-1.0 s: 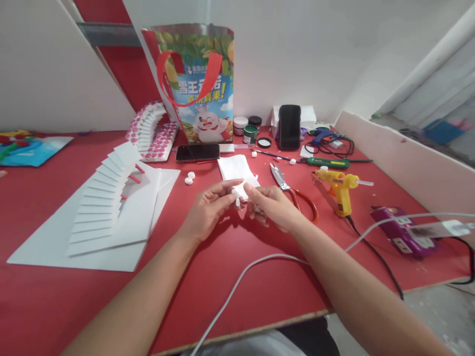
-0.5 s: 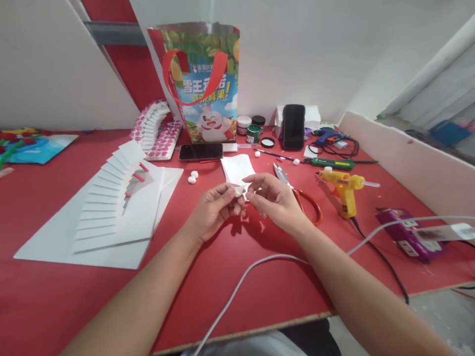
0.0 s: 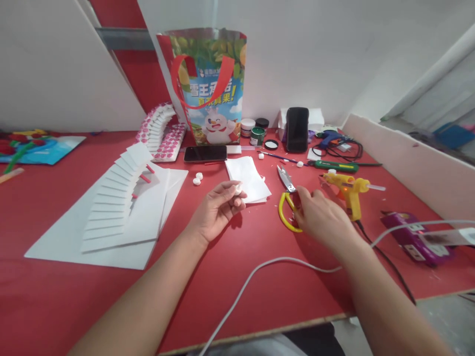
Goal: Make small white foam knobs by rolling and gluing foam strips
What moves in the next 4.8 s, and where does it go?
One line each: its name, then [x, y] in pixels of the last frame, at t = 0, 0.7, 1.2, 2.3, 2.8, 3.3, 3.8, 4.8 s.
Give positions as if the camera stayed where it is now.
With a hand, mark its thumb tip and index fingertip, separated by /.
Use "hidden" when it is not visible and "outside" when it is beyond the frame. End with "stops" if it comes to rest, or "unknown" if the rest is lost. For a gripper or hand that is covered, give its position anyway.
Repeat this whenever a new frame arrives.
small white rolled knob: [238, 190] [232, 186] [228, 180] hidden hidden [240, 188] [240, 189] hidden
scissors with red and yellow handles: [292, 194] [309, 175] [268, 199] [262, 206] [262, 207] [290, 186] [274, 200] [267, 205]
left hand: [238, 188]/[238, 184] [233, 185]/[232, 182] [231, 181]/[227, 181] [241, 188]/[237, 186] [239, 188]/[236, 187] [240, 190]/[238, 181] [241, 192]/[236, 186] [241, 193]/[236, 185]
right hand: [300, 206]/[301, 198] [293, 186]/[298, 178] [252, 225]/[266, 195] [245, 224]/[260, 201] [251, 216]/[261, 203] [275, 187]/[289, 186] [258, 219]/[268, 187] [252, 220]/[262, 195]

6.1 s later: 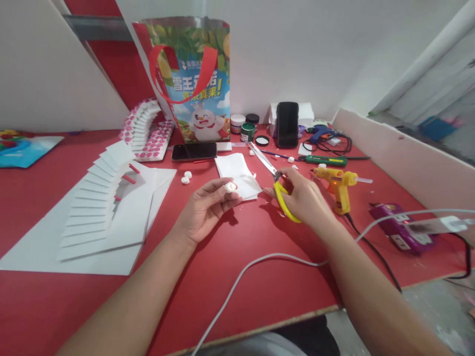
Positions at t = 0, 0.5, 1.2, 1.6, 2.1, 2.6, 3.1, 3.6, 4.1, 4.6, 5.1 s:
scissors with red and yellow handles: [278, 180] [258, 197] [256, 201] [255, 203] [255, 203] [262, 196] [284, 185] [280, 183] stops
left hand: [229, 188]/[229, 182] [229, 188]/[224, 179] [230, 188]/[226, 182] [230, 188]/[227, 184] [229, 187]/[227, 183] [227, 185]/[226, 181] [231, 191]/[231, 182] [241, 198]/[240, 184] [241, 193]/[239, 188] [239, 193]/[240, 189] [239, 195]/[242, 191]
right hand: [266, 188]/[275, 179] [242, 223]/[253, 192] [242, 216]/[254, 194] [243, 213]/[254, 194] [246, 209]/[254, 194] [253, 199]/[258, 192] [285, 191]/[288, 185] [245, 190]/[253, 193] [236, 194]/[241, 195] stops

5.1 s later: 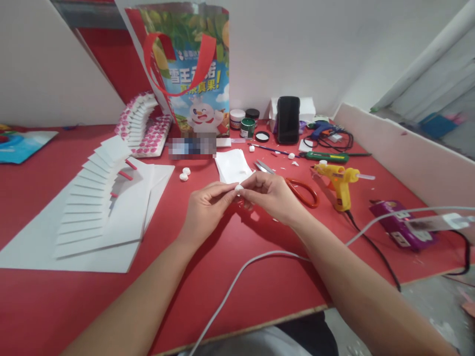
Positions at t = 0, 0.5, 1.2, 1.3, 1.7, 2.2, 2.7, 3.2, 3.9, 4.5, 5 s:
small white rolled knob: [238, 189] [239, 188] [238, 188] [237, 189] [238, 191] [240, 190] [236, 194] [198, 181] [195, 183] stops
stack of white sheets: [234, 167] [234, 167] [234, 167] [234, 167] [234, 167] [234, 167] [234, 167] [234, 167] [236, 172] [271, 146] [236, 178]
left hand: [239, 192]/[241, 187] [238, 191]/[240, 182] [237, 192]/[243, 185] [237, 191]/[243, 186] [241, 194]/[247, 188] [242, 193]/[244, 185] [244, 198]/[246, 195] [198, 182]/[199, 183] [199, 181]/[197, 172] [208, 177]/[207, 166] [198, 176]/[201, 165]
right hand: [236, 190]/[243, 192] [236, 189]/[243, 192] [240, 188]/[242, 194] [239, 187]/[240, 194] [239, 188]/[246, 197] [247, 174]/[246, 192] [233, 195]/[248, 202] [256, 170]/[257, 180] [231, 197]/[234, 187] [276, 158]/[278, 151] [253, 181]/[257, 166]

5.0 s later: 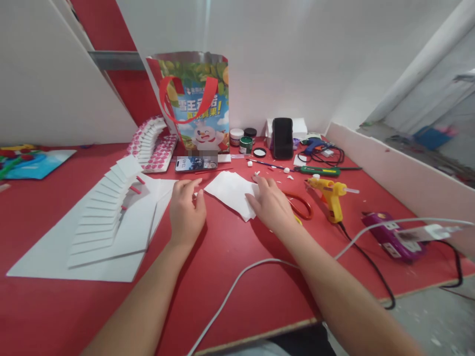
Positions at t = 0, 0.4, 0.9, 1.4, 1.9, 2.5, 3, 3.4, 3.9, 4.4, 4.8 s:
thin white sheet: hidden hidden [229, 192] [228, 188] [234, 189] [244, 211] [246, 213] [247, 216] [248, 212] [248, 207] [260, 231]
left hand: [200, 190]/[203, 180] [208, 194]/[217, 188] [213, 196]/[222, 191] [209, 191]/[211, 182] [215, 187]/[213, 176] [225, 198]/[227, 197] [218, 201]/[227, 198] [226, 199]/[226, 197] [231, 203]/[230, 205] [222, 202]/[230, 205] [233, 215]/[236, 224]
right hand: [250, 195]/[253, 180] [232, 204]/[234, 200] [237, 193]/[235, 198] [244, 193]/[241, 202] [260, 184]/[262, 187] [247, 198]/[239, 189] [252, 196]/[246, 199] [253, 199]/[246, 204] [241, 209]/[250, 207] [268, 207]/[261, 206] [241, 192]/[237, 190]

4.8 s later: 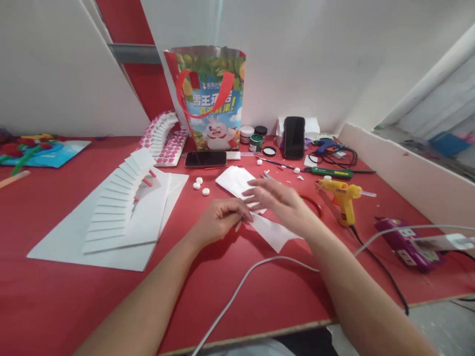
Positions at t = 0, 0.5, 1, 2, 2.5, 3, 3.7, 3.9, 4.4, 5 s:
thin white sheet: [272, 230] [246, 208] [270, 221] [251, 212] [249, 209] [244, 211] [250, 208] [245, 208] [246, 211] [243, 208]
left hand: [245, 213]/[248, 222] [242, 204]/[246, 201] [244, 208]/[251, 211] [245, 214]/[242, 221] [248, 205]/[244, 213] [247, 204]/[239, 218] [247, 216]/[242, 222] [242, 201]/[245, 220] [245, 209]/[240, 220] [240, 200]/[246, 223]
right hand: [255, 190]/[250, 187] [245, 207]/[255, 218] [250, 205]/[255, 213] [249, 210]/[257, 220] [251, 205]/[256, 218] [248, 210]/[251, 220] [253, 213]/[259, 219] [253, 212]/[254, 219] [250, 214]/[256, 223] [254, 208]/[254, 216]

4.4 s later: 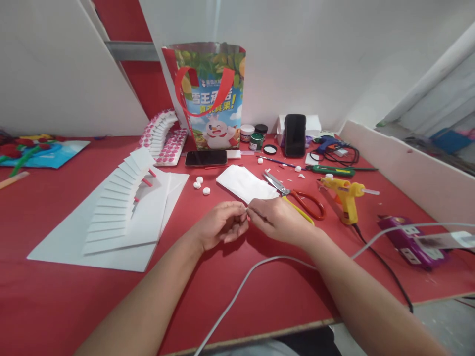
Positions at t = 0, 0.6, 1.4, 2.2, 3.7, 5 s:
thin white sheet: [248, 211] [245, 207] [249, 208] [249, 206] [264, 225] [268, 229]
left hand: [246, 209]/[241, 220] [241, 200]/[248, 222] [249, 207]/[246, 220] [250, 205]/[244, 220] [242, 203]/[239, 216] [246, 204]/[245, 213]
right hand: [251, 213]/[257, 223] [256, 207]/[256, 216] [252, 209]/[256, 217] [253, 203]/[257, 216] [245, 200]/[252, 206] [253, 203]/[256, 208]

